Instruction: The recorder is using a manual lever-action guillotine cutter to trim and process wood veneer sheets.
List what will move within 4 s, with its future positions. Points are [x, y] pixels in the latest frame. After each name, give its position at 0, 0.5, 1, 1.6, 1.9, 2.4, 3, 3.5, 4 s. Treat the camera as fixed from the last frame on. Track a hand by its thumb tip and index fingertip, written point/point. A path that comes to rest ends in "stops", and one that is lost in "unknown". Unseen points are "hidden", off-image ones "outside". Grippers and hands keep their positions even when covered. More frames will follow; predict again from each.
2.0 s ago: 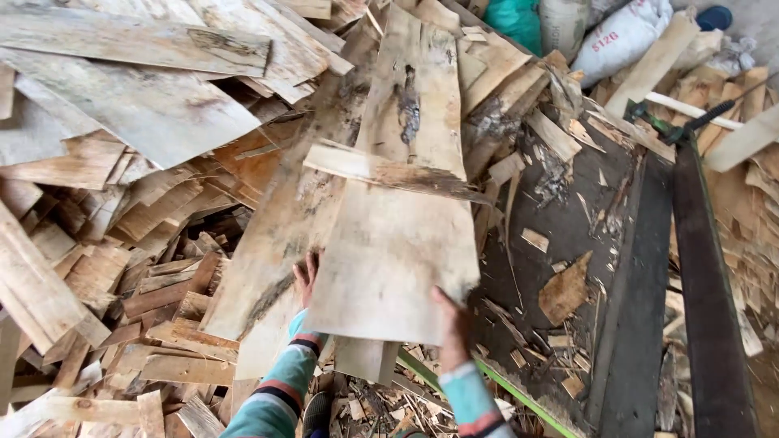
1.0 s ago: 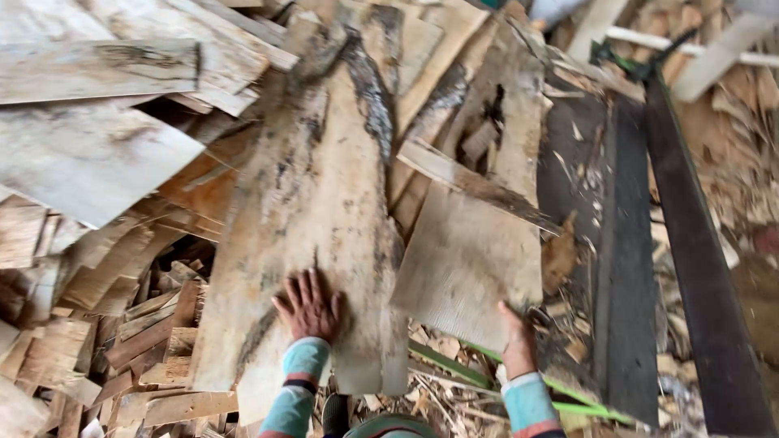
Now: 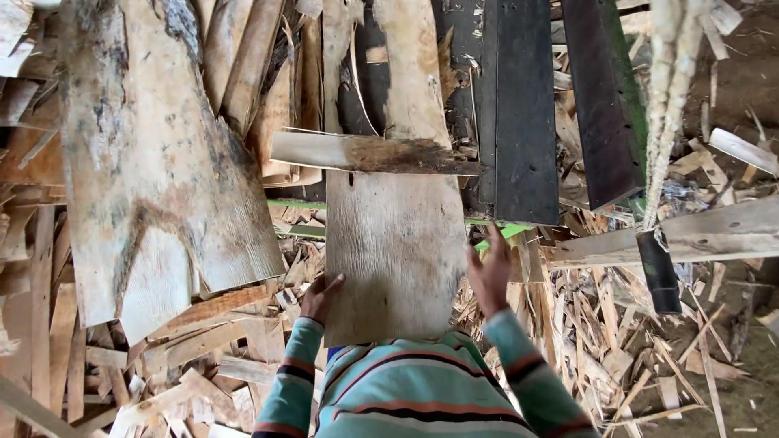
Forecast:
long veneer sheet with a ragged hole: [392, 183] [388, 138] [396, 121] [421, 120] [410, 131] [451, 103] [489, 135] [501, 139] [509, 126]
veneer strip with a dark brown end: [375, 153] [365, 155] [431, 45] [751, 147] hidden hidden hidden hidden hidden
green guillotine blade lever with black handle: [605, 103] [605, 103] [605, 103] [605, 103] [605, 103] [605, 103] [605, 103] [605, 103] [627, 72]
left hand: [339, 277]/[338, 274] [345, 278]/[344, 275] [354, 261]/[350, 243] [382, 245]/[378, 228] [387, 253]/[383, 231] [378, 215]/[376, 203] [419, 271]/[416, 241] [441, 284]/[436, 255] [458, 248]/[454, 218]
right hand: [466, 243]/[491, 221] [426, 179]/[439, 150] [477, 146]/[477, 150] [540, 161]/[526, 153] [461, 237]/[459, 232] [512, 204]/[514, 214] [546, 248]/[544, 242] [665, 255]/[630, 244] [656, 256]/[654, 248]

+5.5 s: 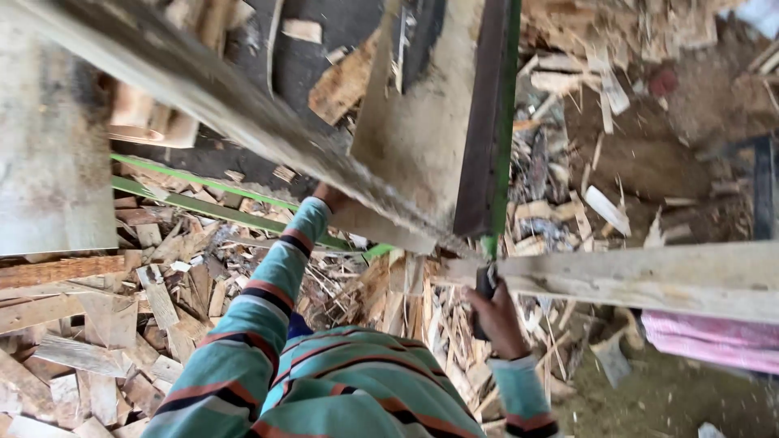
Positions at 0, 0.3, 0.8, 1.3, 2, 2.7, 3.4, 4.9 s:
long veneer sheet with a ragged hole: [420, 122] [413, 111] [403, 124] [402, 162] [406, 148] [414, 131] [393, 154] [411, 128]
green guillotine blade lever with black handle: [489, 128] [492, 120] [497, 133] [513, 131] [513, 131] [513, 131] [513, 131] [490, 120]
left hand: [355, 198]/[352, 176] [356, 206]/[355, 184] [331, 215]/[339, 201] [321, 291]/[325, 280] [348, 285]/[349, 260] [397, 263]/[391, 253] [326, 278]/[309, 260] [357, 201]/[359, 191]
right hand: [467, 292]/[478, 287] [473, 294]/[479, 294] [478, 304]/[481, 307] [432, 320]/[426, 312] [413, 326]/[415, 311] [396, 286]/[388, 271] [437, 327]/[420, 322] [476, 290]/[492, 267]

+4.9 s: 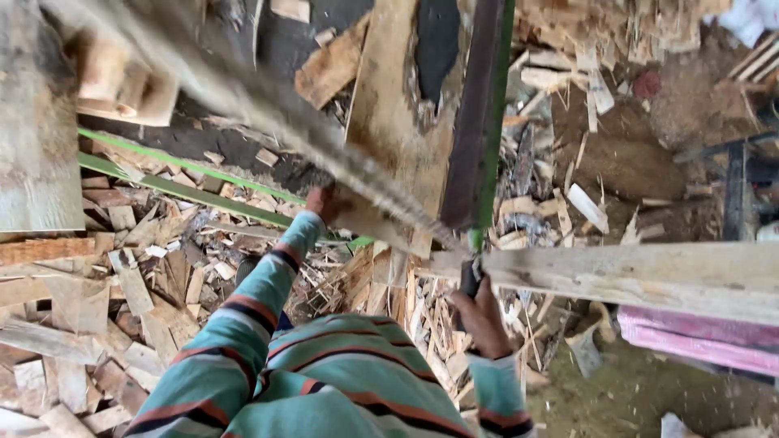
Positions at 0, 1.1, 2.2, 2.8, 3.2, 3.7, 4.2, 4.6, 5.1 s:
long veneer sheet with a ragged hole: [402, 122] [378, 152] [44, 15] hidden hidden hidden hidden hidden hidden
wide forked veneer sheet with bark patches: [34, 116] [34, 116] [34, 116] [34, 116] [34, 116] [34, 116] [34, 116] [34, 116] outside
narrow pale veneer strip with a pointed tip: hidden hidden hidden hidden [227, 252] [227, 252] [88, 141] [94, 136] [180, 172]
green guillotine blade lever with black handle: [480, 122] [426, 44] stops
left hand: [340, 191]/[344, 181] [294, 272]/[293, 268] [120, 191]/[106, 161] [61, 199]/[69, 192] [150, 228]/[179, 227] [135, 218]/[147, 217] [116, 219]/[126, 219] [124, 221]/[149, 220] [79, 220]/[100, 221]
right hand: [452, 292]/[470, 270] [470, 341]/[448, 314] unknown

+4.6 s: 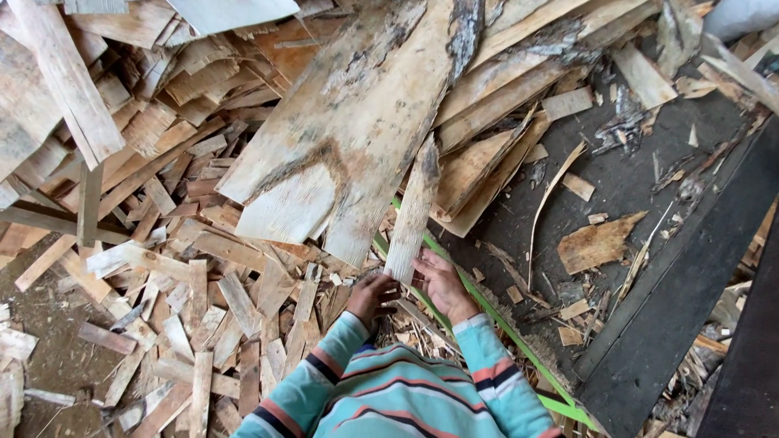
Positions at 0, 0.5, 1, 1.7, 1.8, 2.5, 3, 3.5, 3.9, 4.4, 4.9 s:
wide forked veneer sheet with bark patches: [359, 109] [355, 115] [396, 125] [428, 179] [429, 183] [567, 215] [696, 285] [597, 269] [553, 269] [557, 255] [563, 266]
narrow pale veneer strip with a pointed tip: [413, 211] [432, 254] [607, 348] [595, 364] [595, 364] [595, 364] [595, 364] [595, 364] outside [621, 430] outside
left hand: [386, 273]/[391, 276] [357, 251]/[362, 256] [410, 312]/[417, 312] [342, 255]/[330, 240] [345, 249]/[336, 239] [466, 249]/[477, 239] [665, 319]/[685, 300] [459, 267]/[465, 267] [447, 274]/[465, 276] [447, 256]/[449, 269] [457, 270]/[464, 279]
right hand: [418, 257]/[412, 249] [438, 305]/[439, 301] [478, 276]/[464, 278] [483, 306]/[491, 295] [478, 304]/[489, 296] [544, 384]/[559, 364] [574, 405]/[579, 397] [578, 430]/[579, 421] outside outside outside

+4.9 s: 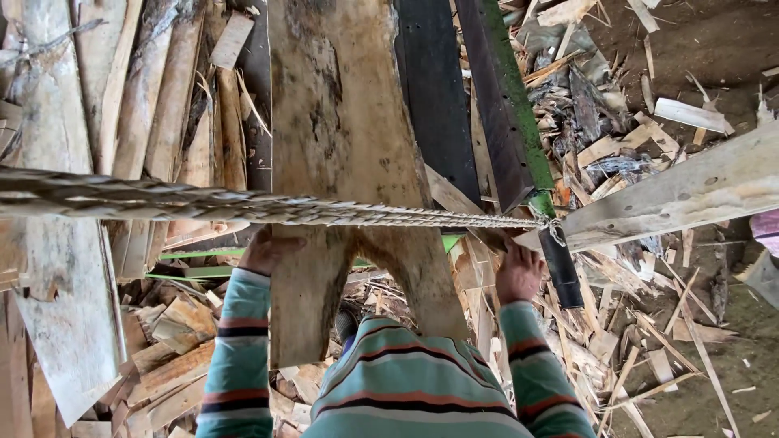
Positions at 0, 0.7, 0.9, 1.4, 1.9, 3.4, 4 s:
wide forked veneer sheet with bark patches: [347, 128] [370, 126] [389, 126] [397, 139] [393, 141] [403, 100] [405, 107]
narrow pale veneer strip with a pointed tip: [463, 207] [513, 287] hidden hidden hidden hidden hidden
green guillotine blade lever with black handle: [504, 103] [504, 103] [504, 103] [504, 103] [485, 84] [479, 103] [480, 118]
left hand: [270, 231]/[289, 227] [337, 256]/[342, 243] [321, 237]/[334, 227] [342, 267]/[345, 247] [357, 257]/[354, 236] [374, 184]/[368, 166] [356, 176]/[368, 172]
right hand: [507, 251]/[511, 241] [515, 316]/[518, 316] [498, 292]/[472, 294] [512, 306]/[512, 298] [526, 266]/[531, 254] [518, 270]/[527, 257] [500, 285]/[511, 272]

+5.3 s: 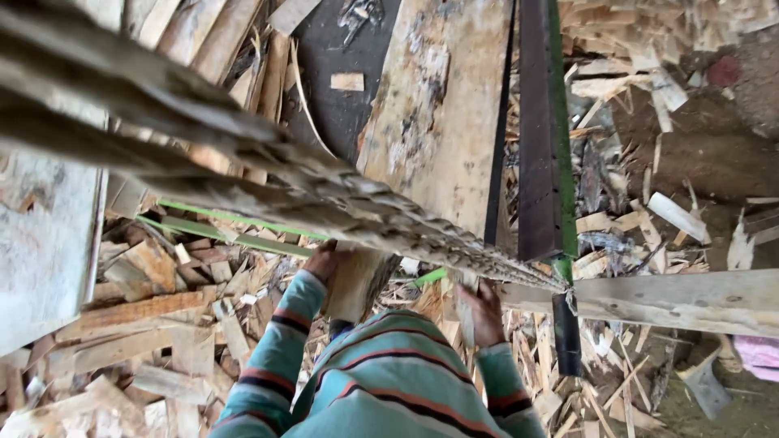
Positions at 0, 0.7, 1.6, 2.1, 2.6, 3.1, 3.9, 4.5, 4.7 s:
wide forked veneer sheet with bark patches: [432, 140] [421, 148] [381, 120] [379, 110] [392, 140] [401, 128] [324, 162] [303, 201] [304, 210]
left hand: [346, 252]/[351, 247] [358, 255]/[362, 237] [358, 217]/[364, 202] [357, 196]/[357, 188] [362, 201]/[370, 200] [367, 160]/[360, 164] [289, 232]/[287, 236] [298, 253]/[306, 251] [291, 259]/[303, 254]
right hand: [462, 283]/[461, 276] [484, 269]/[468, 260] [441, 287]/[452, 280] [421, 305]/[438, 267] [457, 347]/[463, 310] [474, 350]/[483, 320] [525, 345]/[524, 330] [548, 332]/[549, 321] [564, 335]/[561, 319]

